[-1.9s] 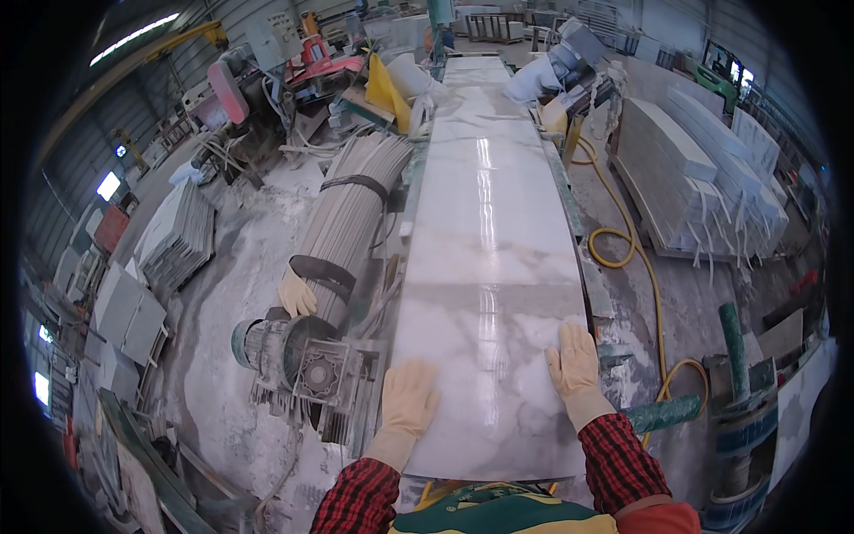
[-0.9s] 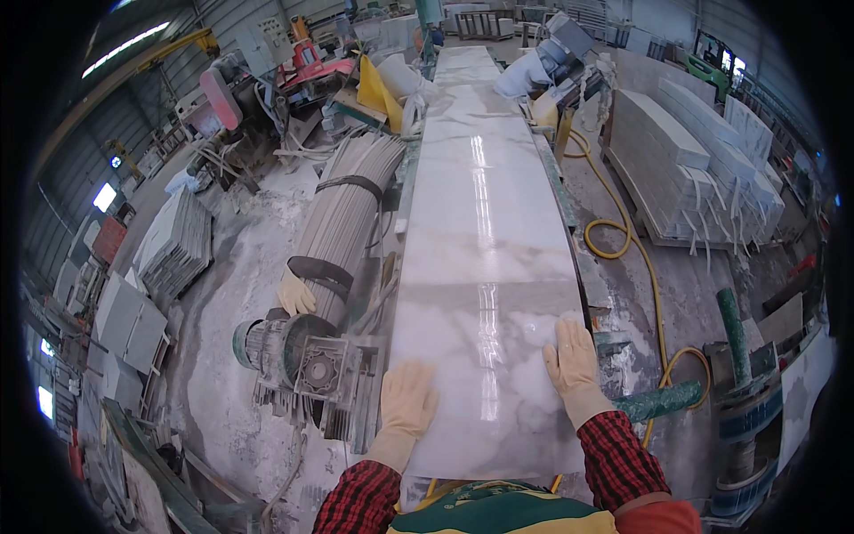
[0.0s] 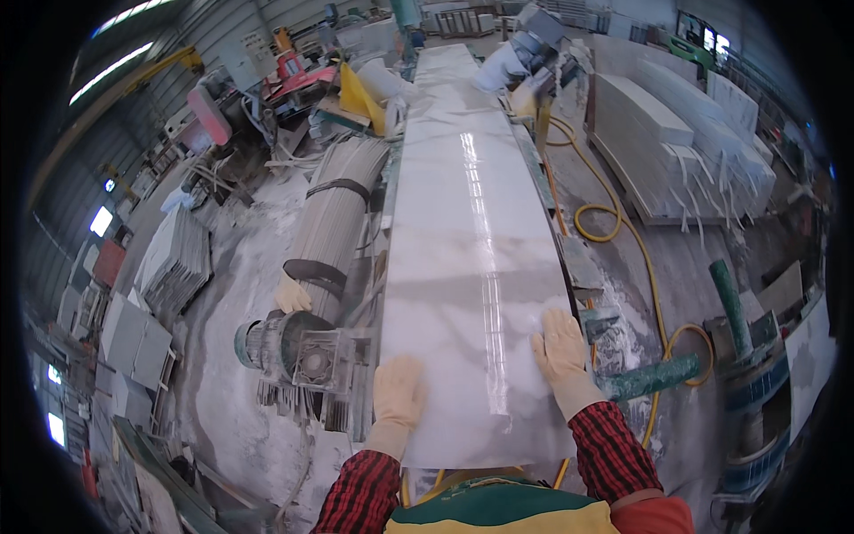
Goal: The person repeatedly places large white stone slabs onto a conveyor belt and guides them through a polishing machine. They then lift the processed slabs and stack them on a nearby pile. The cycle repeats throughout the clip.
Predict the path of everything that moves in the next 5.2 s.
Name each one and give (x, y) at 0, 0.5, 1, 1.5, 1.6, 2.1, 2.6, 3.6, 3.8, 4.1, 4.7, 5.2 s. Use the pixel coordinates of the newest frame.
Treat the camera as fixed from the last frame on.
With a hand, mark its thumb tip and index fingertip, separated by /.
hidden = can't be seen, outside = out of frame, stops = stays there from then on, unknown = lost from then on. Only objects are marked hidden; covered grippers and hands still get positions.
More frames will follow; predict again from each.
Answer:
white marble slab with grey mottling: (478, 371) (480, 372) (491, 380) (485, 387) (489, 386) (501, 375) (503, 370) (719, 437) (709, 448) (712, 449) (743, 428) (757, 419)
left hand: (422, 385)/(418, 364) (418, 385)/(412, 359) (439, 389)/(445, 363) (453, 339)/(457, 314) (455, 340)/(461, 314) (459, 279)/(449, 272) (458, 279)/(433, 276) (680, 368)/(658, 375) (688, 369)/(668, 372) (705, 373)/(688, 374) (743, 366)/(729, 367) (750, 362)/(740, 360)
right hand: (536, 339)/(548, 312) (549, 437)/(559, 413) (551, 482)/(569, 460) (516, 454)/(522, 462) (516, 455)/(515, 467) (506, 447)/(503, 459) (503, 441)/(490, 444) (736, 489)/(737, 485) (721, 493)/(724, 490) (716, 497)/(727, 490) (741, 485)/(742, 483) (713, 507)/(715, 508)

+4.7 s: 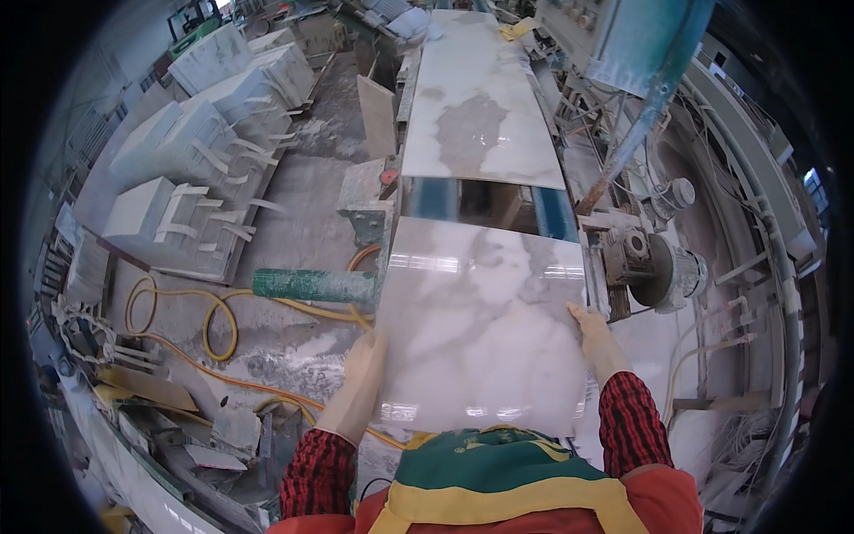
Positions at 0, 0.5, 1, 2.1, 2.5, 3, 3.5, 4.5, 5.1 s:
white marble slab with grey mottling: (483, 323) (477, 278) (488, 246) (493, 228) (490, 225) (485, 223) (479, 228) (508, 251) (489, 289)
left hand: (383, 330)/(381, 333) (390, 300)/(383, 302) (390, 286)/(379, 279) (392, 276)/(378, 273) (397, 271)/(386, 266) (400, 263)/(385, 253) (309, 373)/(302, 365) outside outside
right hand: (571, 316)/(570, 305) (568, 386)/(575, 366) (570, 337)/(565, 338) (568, 322)/(559, 328) (570, 327)/(565, 328) (557, 311)/(566, 295) (423, 321)/(412, 301) (570, 296)/(562, 287) (548, 396)/(546, 393)

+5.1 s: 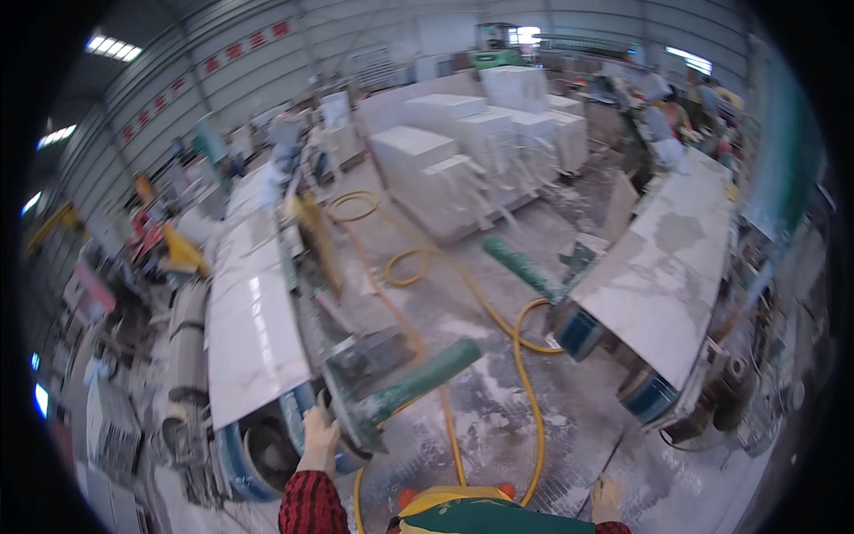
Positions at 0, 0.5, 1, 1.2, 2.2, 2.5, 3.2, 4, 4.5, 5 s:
white marble slab with a tan vein: (254, 347) (254, 347) (254, 347) (254, 347) (252, 360) (254, 358) (252, 364) (253, 368) stops
left hand: (334, 423)/(318, 396) (320, 438)/(313, 420) (263, 434)/(239, 418) (263, 428)/(242, 411) (249, 404)/(239, 392) (249, 403)/(239, 391) (247, 404)/(236, 393) (252, 410)/(242, 398) stops
right hand: (599, 476)/(598, 476) (500, 457)/(504, 452) (348, 423)/(342, 413) (323, 407)/(321, 391) (299, 355)/(295, 334) (305, 355)/(302, 334) (307, 357)/(305, 336) (307, 357)/(302, 338) stops

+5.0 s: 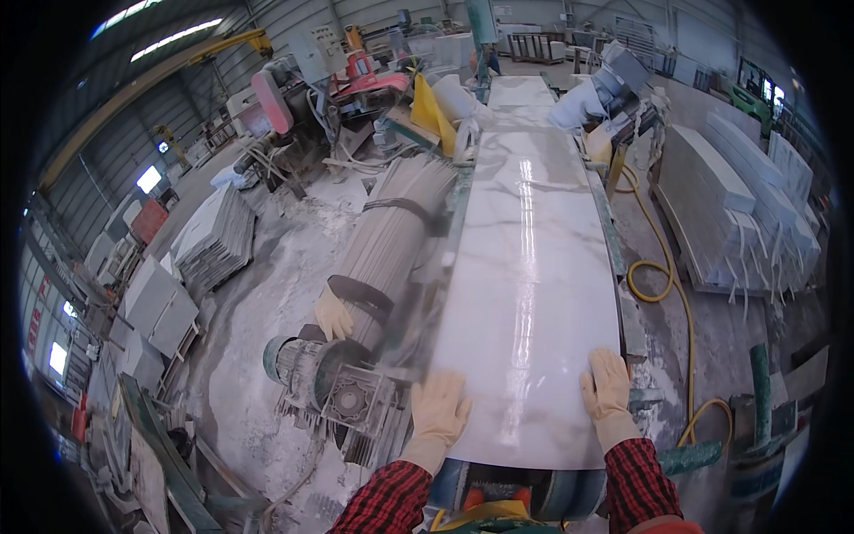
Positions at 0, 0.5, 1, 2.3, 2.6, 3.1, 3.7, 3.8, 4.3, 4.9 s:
white marble slab with a tan vein: (523, 363) (524, 367) (524, 371) (522, 384) (521, 387) (520, 392) (518, 398) (518, 399) (516, 404) (519, 412)
left hand: (469, 403)/(461, 376) (468, 407)/(460, 380) (468, 410)/(460, 383) (463, 418)/(457, 395) (463, 421)/(455, 398) (464, 425)/(456, 399) (463, 429)/(454, 404) (463, 429)/(454, 405) (460, 432)/(454, 409) (460, 435)/(451, 411)
right hand: (587, 376)/(595, 356) (587, 379)/(595, 358) (587, 383)/(596, 361) (588, 392)/(596, 373) (588, 395)/(595, 376) (587, 398)/(596, 378) (587, 402)/(595, 382) (587, 403)/(595, 384) (587, 407)/(595, 387) (586, 413)/(595, 395)

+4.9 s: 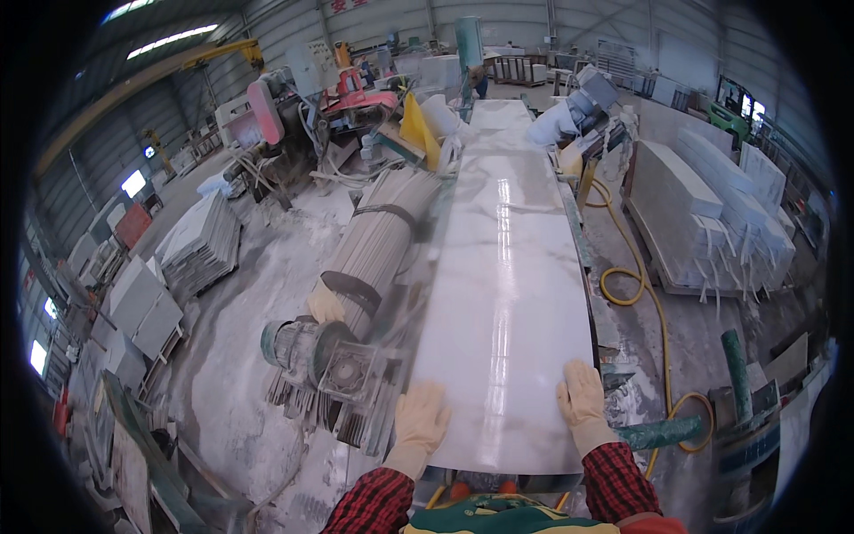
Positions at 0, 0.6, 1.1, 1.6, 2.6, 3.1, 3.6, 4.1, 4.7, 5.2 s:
white marble slab with a tan vein: (502, 374) (504, 384) (501, 379) (499, 378) (504, 396) (506, 412) (503, 412) (505, 414) (498, 432) (506, 436)
left hand: (447, 411)/(438, 388) (449, 396)/(449, 371) (447, 397)/(444, 372) (450, 395)/(446, 371) (436, 450)/(439, 428) (421, 472)/(422, 451) (423, 463)/(428, 442) (432, 449)/(435, 427) (429, 452)/(433, 428) (456, 344)/(460, 321)
right hand: (563, 385)/(570, 368) (563, 428)/(570, 404) (555, 342)/(565, 320) (559, 383)/(575, 359) (567, 477)/(592, 459) (558, 493)/(581, 475) (525, 496)/(520, 491) (532, 482)/(520, 481) (523, 514)/(508, 512) (505, 526)/(492, 521)

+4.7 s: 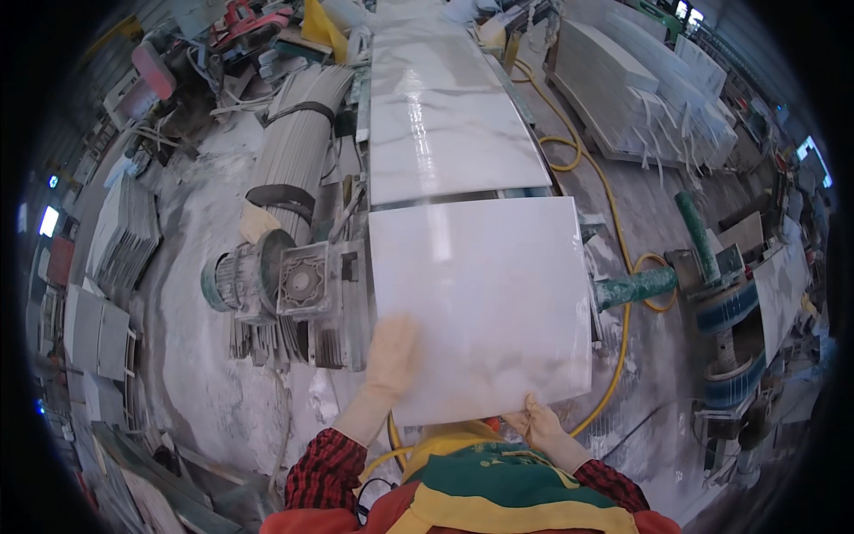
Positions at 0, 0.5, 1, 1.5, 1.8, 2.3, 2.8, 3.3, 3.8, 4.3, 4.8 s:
white marble slab with a tan vein: (480, 307) (490, 309) (492, 306) (646, 287) (707, 331) (701, 359) (720, 349) (726, 342) (731, 336) stops
left hand: (416, 347)/(414, 318) (413, 219)/(411, 192) (429, 208)/(408, 204) (546, 196)/(527, 211) (631, 261)/(623, 277) (684, 294)/(663, 295) (708, 291)/(691, 292) (701, 294)/(687, 306) (702, 289)/(686, 291) stops
right hand: (529, 391)/(513, 392) (514, 408)/(500, 407) (509, 394)/(498, 385) (670, 381)/(662, 369) (735, 388)/(730, 385) (704, 416)/(720, 402) (723, 412)/(715, 409) (707, 420)/(698, 420) (715, 412)/(705, 415) (717, 408)/(710, 413) (723, 403)/(717, 407)

